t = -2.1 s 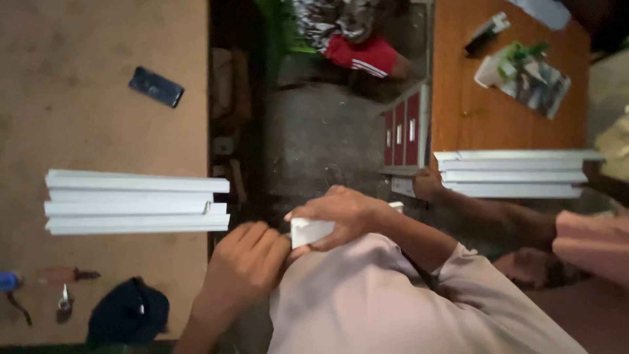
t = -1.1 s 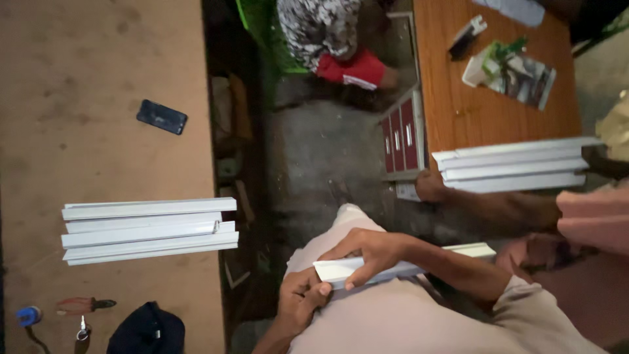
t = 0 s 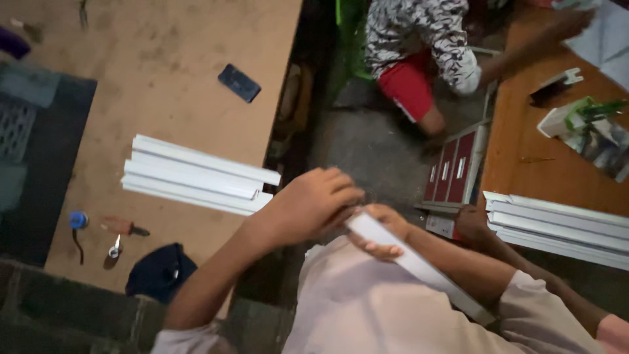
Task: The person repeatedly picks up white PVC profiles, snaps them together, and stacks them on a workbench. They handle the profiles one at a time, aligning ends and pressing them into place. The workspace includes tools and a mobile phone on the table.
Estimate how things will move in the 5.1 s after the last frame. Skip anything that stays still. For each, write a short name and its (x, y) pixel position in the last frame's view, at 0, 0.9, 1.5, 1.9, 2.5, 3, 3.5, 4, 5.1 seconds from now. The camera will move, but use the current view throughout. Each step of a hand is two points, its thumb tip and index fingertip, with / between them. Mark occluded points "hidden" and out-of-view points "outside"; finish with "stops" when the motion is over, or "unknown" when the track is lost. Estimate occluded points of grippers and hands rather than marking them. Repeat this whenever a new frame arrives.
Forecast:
white PVC profile: (415, 265) (411, 268) (375, 272) (369, 245) (402, 211) (348, 191) (387, 192) (386, 209) (390, 200)
left hand: (353, 216)/(354, 200) (321, 242)/(335, 226) (314, 278)/(317, 263) (261, 210)/(255, 208) (281, 177)/(282, 166) (348, 186)/(343, 168) (373, 181)/(369, 176) (341, 206)/(336, 218) (365, 197)/(364, 192)
right hand: (369, 205)/(359, 232) (341, 223)/(334, 252) (329, 270)/(318, 267) (349, 251)/(321, 225) (556, 210)/(494, 225) (351, 201)/(345, 190) (376, 192)/(373, 191) (379, 221)/(380, 211) (377, 210)/(377, 202)

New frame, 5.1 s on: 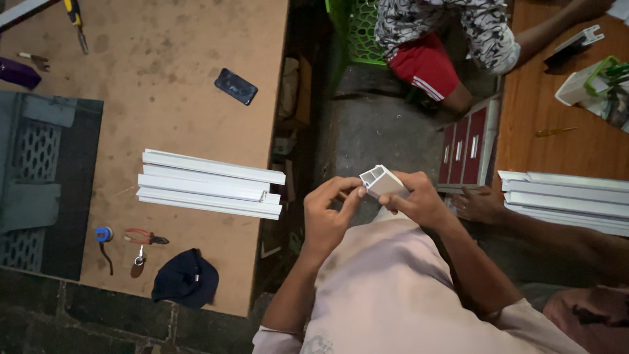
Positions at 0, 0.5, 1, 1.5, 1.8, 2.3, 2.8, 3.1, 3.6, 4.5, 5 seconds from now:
white PVC profile: (389, 188) (380, 195) (268, 182) (184, 172) hidden hidden hidden hidden hidden hidden hidden
white PVC profile: hidden hidden hidden hidden hidden (582, 158) (562, 145) (561, 132) (359, 166) (318, 155) (314, 181)
left hand: (363, 188)/(361, 183) (338, 190)/(338, 187) (235, 184)/(230, 183) (265, 220)/(277, 224) (290, 192)/(291, 191) (334, 175)/(336, 177) (332, 175)/(334, 175) (347, 174)/(347, 174) (367, 177)/(350, 162) (340, 207)/(315, 172) (304, 194)/(306, 175)
right hand: (378, 199)/(379, 190) (361, 200)/(370, 190) (349, 193)/(355, 191) (260, 152)/(254, 144) (372, 164)/(372, 159) (488, 146)/(496, 142) (468, 147)/(456, 150) (465, 142)/(453, 148) (357, 172)/(351, 153) (338, 188)/(337, 174) (328, 188)/(317, 154)

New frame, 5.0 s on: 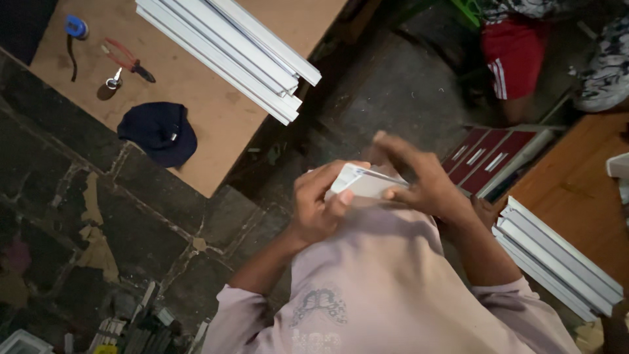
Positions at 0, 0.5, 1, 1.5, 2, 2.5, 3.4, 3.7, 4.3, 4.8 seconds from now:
white PVC profile: (371, 183) (389, 193) (396, 202) (400, 204) (413, 211) (398, 215) (400, 208) (397, 211) (430, 191) (429, 207)
left hand: (349, 188)/(357, 164) (348, 156)/(347, 145) (342, 158)/(346, 150) (339, 156)/(342, 150) (326, 167)/(326, 160) (312, 181)/(311, 171) (330, 152)/(329, 140) (332, 140)/(333, 131) (366, 115)/(352, 110) (396, 129)/(399, 120)
right hand: (378, 195)/(378, 144) (376, 190)/(369, 191) (370, 194)/(371, 202) (370, 192)/(370, 200) (365, 199)/(357, 197) (362, 213)/(367, 215) (363, 197)/(368, 210) (367, 199)/(376, 213) (414, 161)/(403, 175) (393, 176)/(390, 192)

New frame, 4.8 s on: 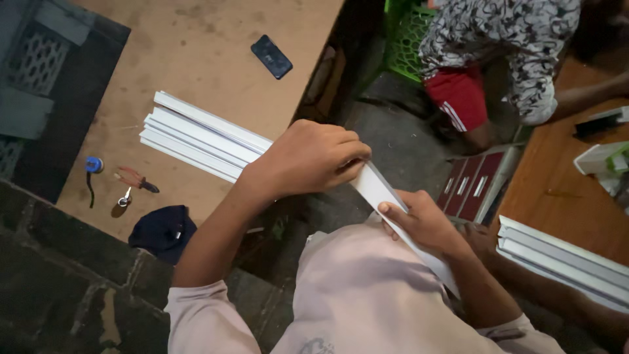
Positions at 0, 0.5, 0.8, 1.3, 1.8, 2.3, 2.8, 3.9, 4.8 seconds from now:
white PVC profile: (405, 224) (398, 227) (393, 229) (409, 250) (419, 259) (397, 243) (503, 185) (366, 197) (419, 227)
left hand: (359, 164)/(360, 157) (346, 178)/(346, 172) (339, 184)/(333, 177) (306, 214)/(316, 206) (300, 217)/(305, 211) (331, 192)/(336, 174) (367, 189)/(356, 164) (357, 197)/(352, 172) (377, 188)/(373, 189)
right hand: (379, 205)/(383, 220) (370, 212)/(377, 228) (366, 216)/(375, 231) (358, 241)/(352, 233) (359, 249)/(364, 250) (347, 256)/(354, 245) (570, 199)/(540, 178) (352, 208)/(346, 189) (407, 229)/(397, 226)

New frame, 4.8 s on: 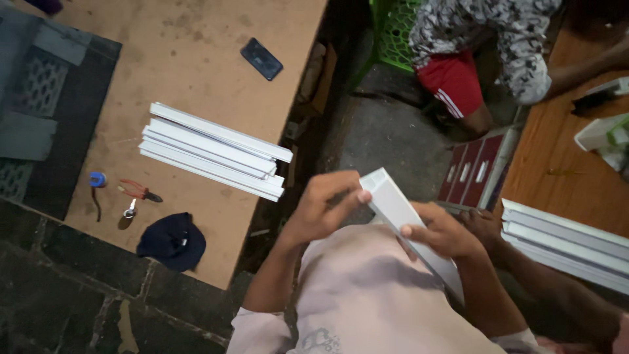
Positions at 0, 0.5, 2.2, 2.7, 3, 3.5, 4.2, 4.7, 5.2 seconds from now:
white PVC profile: (413, 228) (395, 240) (401, 236) (395, 241) (402, 249) (402, 209) (207, 105) (214, 121) (199, 103)
left hand: (368, 192)/(364, 193) (345, 207)/(343, 213) (321, 192)/(326, 183) (299, 172)/(299, 174) (306, 186)/(310, 185) (330, 209)/(334, 192) (261, 178)/(253, 177) (269, 138)/(239, 137) (315, 143)/(302, 136)
right hand: (402, 231)/(392, 228) (395, 234)/(379, 222) (381, 228)/(371, 215) (392, 235)/(384, 217) (386, 240)/(380, 223) (357, 210)/(357, 202) (343, 159)/(336, 142) (360, 191)/(354, 177) (425, 166)/(433, 157)

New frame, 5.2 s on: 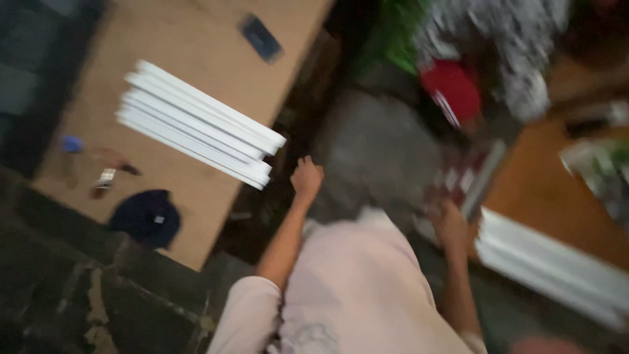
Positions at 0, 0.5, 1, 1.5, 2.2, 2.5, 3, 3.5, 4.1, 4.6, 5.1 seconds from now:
white PVC profile: hidden (546, 254) (512, 237) (376, 213) (286, 284) (276, 298) (281, 289) (275, 284) (257, 291) (234, 305) (237, 316)
left hand: (320, 166)/(308, 156) (343, 212)/(337, 212) (365, 207)/(364, 199) (377, 221)/(380, 205) (322, 283)/(322, 253) (320, 300)/(317, 280) (316, 287)/(310, 273) (315, 272)/(306, 259) (309, 273)/(294, 264) (310, 280)/(295, 277) (269, 306)/(266, 297)
right hand: (427, 209)/(436, 201) (472, 232)/(491, 220) (452, 213)/(465, 205) (383, 218)/(396, 214) (346, 264)/(368, 265) (350, 278)/(369, 287) (350, 278)/(347, 252) (340, 252)/(336, 247) (340, 255)/(337, 248) (346, 267)/(355, 261) (369, 239)/(379, 236)

